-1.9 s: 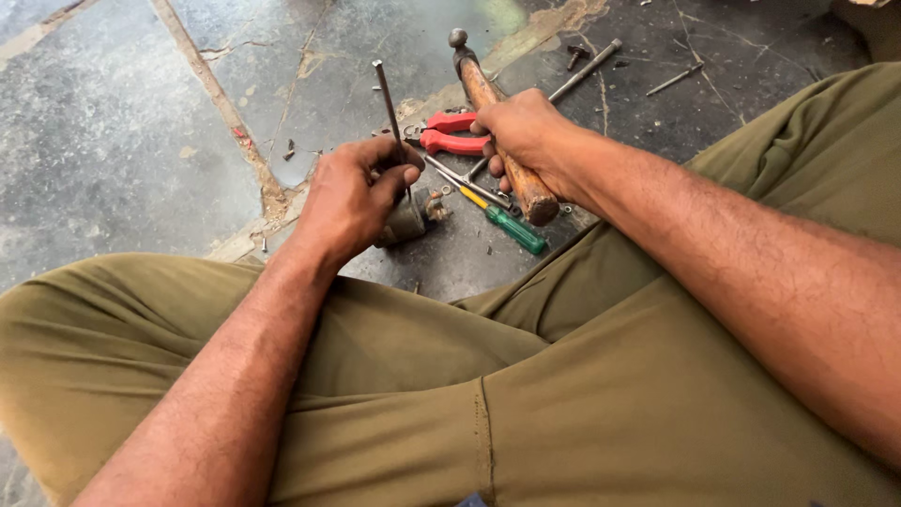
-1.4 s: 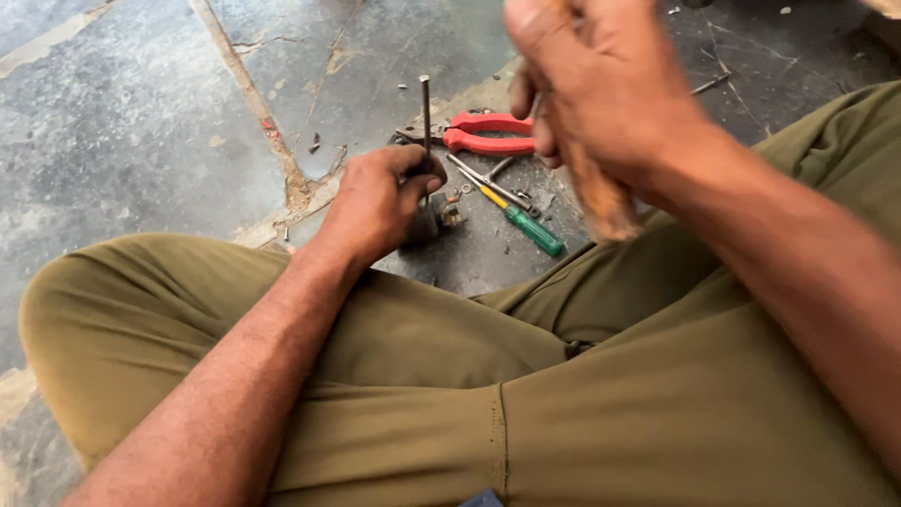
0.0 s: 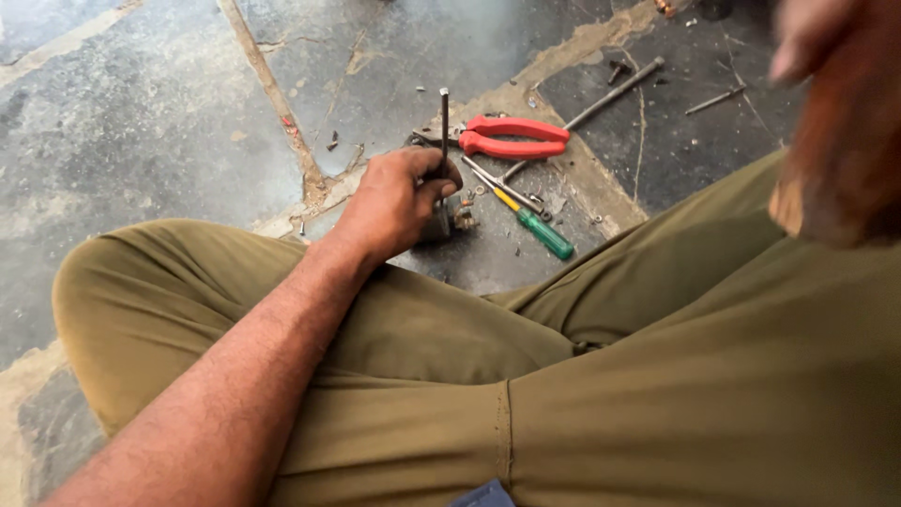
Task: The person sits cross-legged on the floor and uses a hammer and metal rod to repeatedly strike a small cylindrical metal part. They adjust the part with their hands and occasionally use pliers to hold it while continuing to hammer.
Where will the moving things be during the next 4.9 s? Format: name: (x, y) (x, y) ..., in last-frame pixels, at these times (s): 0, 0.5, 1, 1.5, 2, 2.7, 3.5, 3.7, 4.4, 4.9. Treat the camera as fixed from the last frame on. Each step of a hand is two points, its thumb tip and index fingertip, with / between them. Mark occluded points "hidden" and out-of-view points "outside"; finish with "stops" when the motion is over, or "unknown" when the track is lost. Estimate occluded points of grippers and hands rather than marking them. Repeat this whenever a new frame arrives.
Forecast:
wooden-handled ball-peen hammer: (842, 134) (580, 92) (674, 90) (534, 180) (614, 65) (570, 117) (546, 90) (513, 67) stops
thin dark metal rod: (445, 146) (440, 145) (439, 144) (441, 174) hidden hidden hidden hidden (592, 191) (576, 185)
small cylindrical metal part: (438, 223) (438, 223) (438, 223) (438, 223) (438, 223) (420, 222) (417, 218) (415, 220) (424, 229) (431, 220)
left hand: (446, 186)/(448, 178) (444, 180)/(445, 173) (444, 185)/(442, 178) (437, 177)/(446, 176) (401, 166)/(411, 156) (420, 260)/(414, 198) (428, 250)/(403, 206) (425, 252)/(401, 211) (428, 258)/(427, 210) (445, 229)/(439, 176)
right hand: (566, 123)/(564, 34) (580, 138)/(582, 27) (579, 101)/(585, 22) (527, 217)/(521, 113) (575, 71)/(580, 41) (557, 144)/(580, 112) (630, 163)/(660, 145) (659, 215)/(704, 186) (613, 196)/(607, 173) (595, 192)/(581, 156)

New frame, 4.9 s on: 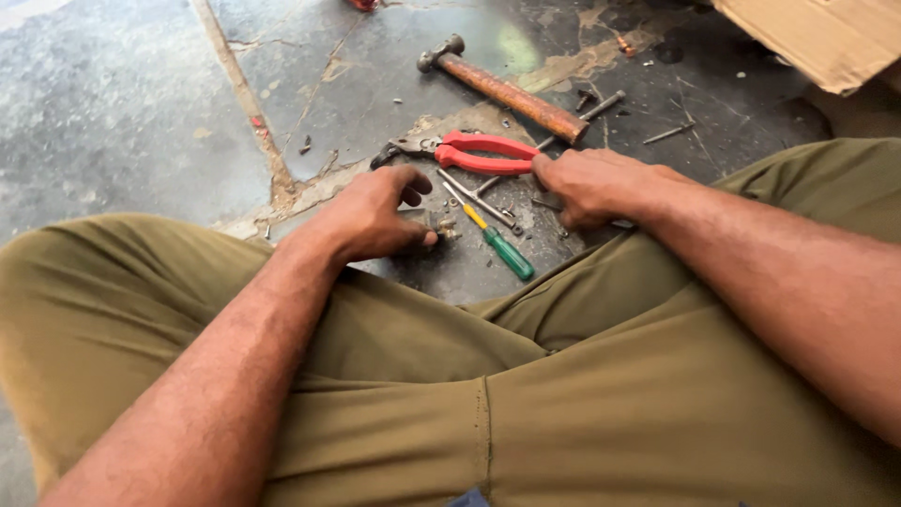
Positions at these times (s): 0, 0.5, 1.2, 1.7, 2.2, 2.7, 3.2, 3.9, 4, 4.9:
wooden-handled ball-peen hammer: (503, 92) (503, 92) (503, 92) (500, 96) (525, 84) (565, 63) (536, 105) (563, 93) (547, 128) (628, 49)
thin dark metal rod: (552, 204) (472, 171) (417, 140) (423, 149) (436, 144) (422, 167) (427, 151) (432, 171) stops
left hand: (428, 239)/(423, 188) (458, 175)/(461, 161) (422, 146)/(417, 140) (432, 159)/(414, 136) (439, 170)/(431, 149) (432, 168)/(421, 160) (431, 171)/(426, 166) (434, 181)/(433, 175) stops
right hand: (569, 212)/(557, 178) (483, 151)/(475, 159) (519, 147)/(538, 92) (540, 131)/(554, 109) (519, 83)/(524, 116) (525, 44)/(532, 83) (501, 107)/(502, 64) (528, 121)/outside (528, 174)/(543, 76) (519, 167)/(515, 52)

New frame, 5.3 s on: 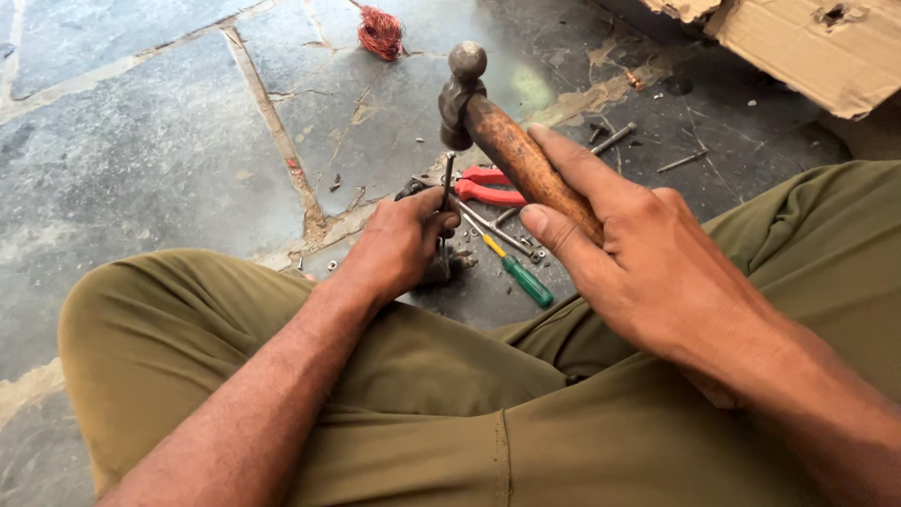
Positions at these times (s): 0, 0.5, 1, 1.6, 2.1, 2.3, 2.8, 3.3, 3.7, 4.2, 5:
wooden-handled ball-peen hammer: (549, 194) (533, 190) (502, 121) (531, 176) (633, 159) (561, 128) (463, 176) (469, 190) (468, 159) (475, 157) (478, 141)
thin dark metal rod: (446, 200) (440, 197) (440, 195) (440, 196) (436, 198) (434, 195) (423, 185) (427, 180) (443, 185) (461, 220) (455, 200)
small cylindrical metal part: (438, 265) (438, 265) (438, 265) (438, 265) (438, 265) (438, 265) (438, 265) (438, 265) (438, 265) (432, 264) (444, 244)
left hand: (450, 215)/(446, 213) (444, 215)/(437, 215) (444, 213)/(440, 210) (443, 217)/(442, 213) (438, 216)/(438, 212) (439, 211)/(440, 210) (430, 202)/(434, 203) (431, 198)/(434, 203) (442, 203)/(445, 201) (435, 305)/(431, 242) (458, 231)/(448, 193)
right hand: (527, 211)/(537, 123) (514, 213)/(521, 123) (485, 146)/(491, 37) (515, 195)/(514, 123) (533, 173)/(527, 107) (533, 133)/(522, 71) (440, 181)/(455, 158) (440, 204)/(466, 188) (439, 188)/(473, 168) (456, 188)/(479, 166) (464, 160)/(480, 135)

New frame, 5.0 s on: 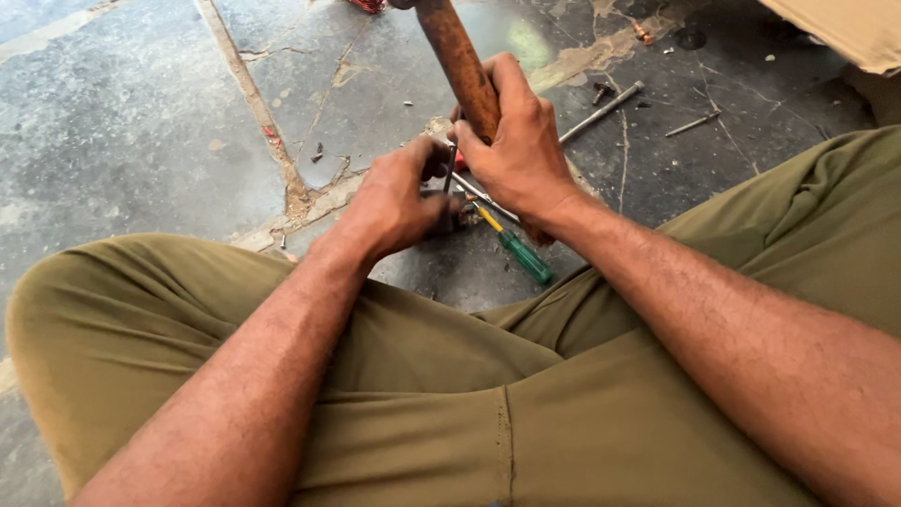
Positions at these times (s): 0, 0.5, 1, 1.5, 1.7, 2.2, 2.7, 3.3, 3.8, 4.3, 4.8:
wooden-handled ball-peen hammer: (476, 99) (470, 104) (470, 102) (478, 97) (476, 96) (477, 92) (469, 99) (508, 91) (563, 85) (542, 132) (546, 117)
thin dark metal rod: (450, 166) (445, 157) (449, 150) (447, 150) (445, 150) (447, 138) (440, 137) (444, 120) stops
left hand: (454, 200)/(443, 158) (454, 161)/(449, 144) (451, 169)/(446, 155) (439, 221)/(432, 182) (437, 219)/(432, 181) (449, 174)/(444, 143) (444, 148)/(447, 141) (448, 154)/(445, 146) (451, 158)/(440, 149) (443, 151)/(444, 139) (453, 158)/(444, 151)
right hand: (460, 121)/(477, 91) (451, 124)/(472, 93) (444, 128)/(472, 94) (449, 115)/(474, 83) (452, 113)/(479, 80) (453, 109)/(479, 76) (446, 116)/(470, 85) (454, 64)/(483, 56) (487, 57)/(483, 1) (506, 121)/(528, 38) (496, 80)/outside

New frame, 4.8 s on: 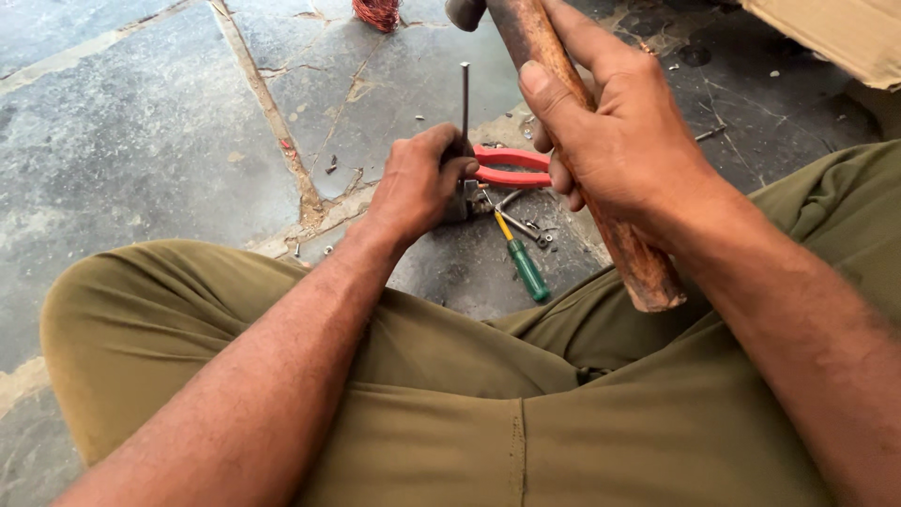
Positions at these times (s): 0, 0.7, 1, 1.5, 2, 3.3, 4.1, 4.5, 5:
wooden-handled ball-peen hammer: (570, 113) (573, 111) (576, 108) (676, 161) (571, 112) (558, 119) (592, 100) (581, 106) (571, 102)
left hand: (473, 158)/(464, 151) (469, 156)/(456, 150) (468, 155)/(453, 149) (465, 159)/(451, 153) stops
right hand: (525, 76)/outside (539, 94)/(544, 7) (547, 98)/(549, 29) (591, 25)/(586, 57) (535, 86)/outside (518, 103)/(515, 28) (545, 77)/outside (536, 83)/outside (513, 88)/outside

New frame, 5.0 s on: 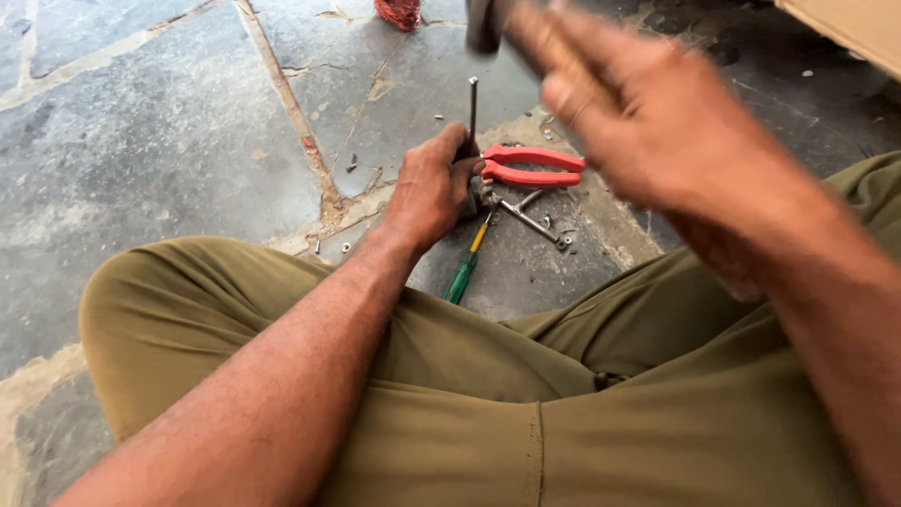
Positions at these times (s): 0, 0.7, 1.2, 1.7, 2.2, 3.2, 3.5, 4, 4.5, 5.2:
wooden-handled ball-peen hammer: (598, 106) (594, 110) (598, 114) (572, 111) (734, 156) (575, 106) (562, 126) (721, 164) (569, 109) (558, 113)
thin dark metal rod: (472, 134) (459, 132) (453, 122) (467, 129) (465, 131) (461, 126) (464, 128) (466, 129) (454, 128) (459, 125)
left hand: (480, 158)/(464, 152) (468, 152)/(456, 145) (465, 149)/(454, 145) (472, 157)/(459, 151) (469, 158)/(455, 150) (468, 153)/(455, 145) (470, 157)/(458, 149) (473, 157)/(458, 149) (461, 148)/(449, 141) (468, 153)/(455, 143)
right hand: (538, 91)/outside (554, 87)/outside (551, 91)/outside (544, 115)/(556, 28) (532, 76)/(547, 9) (549, 101)/(565, 9) (532, 117)/(545, 26) (536, 105)/(552, 30) (549, 110)/(565, 27) (533, 110)/(550, 20)

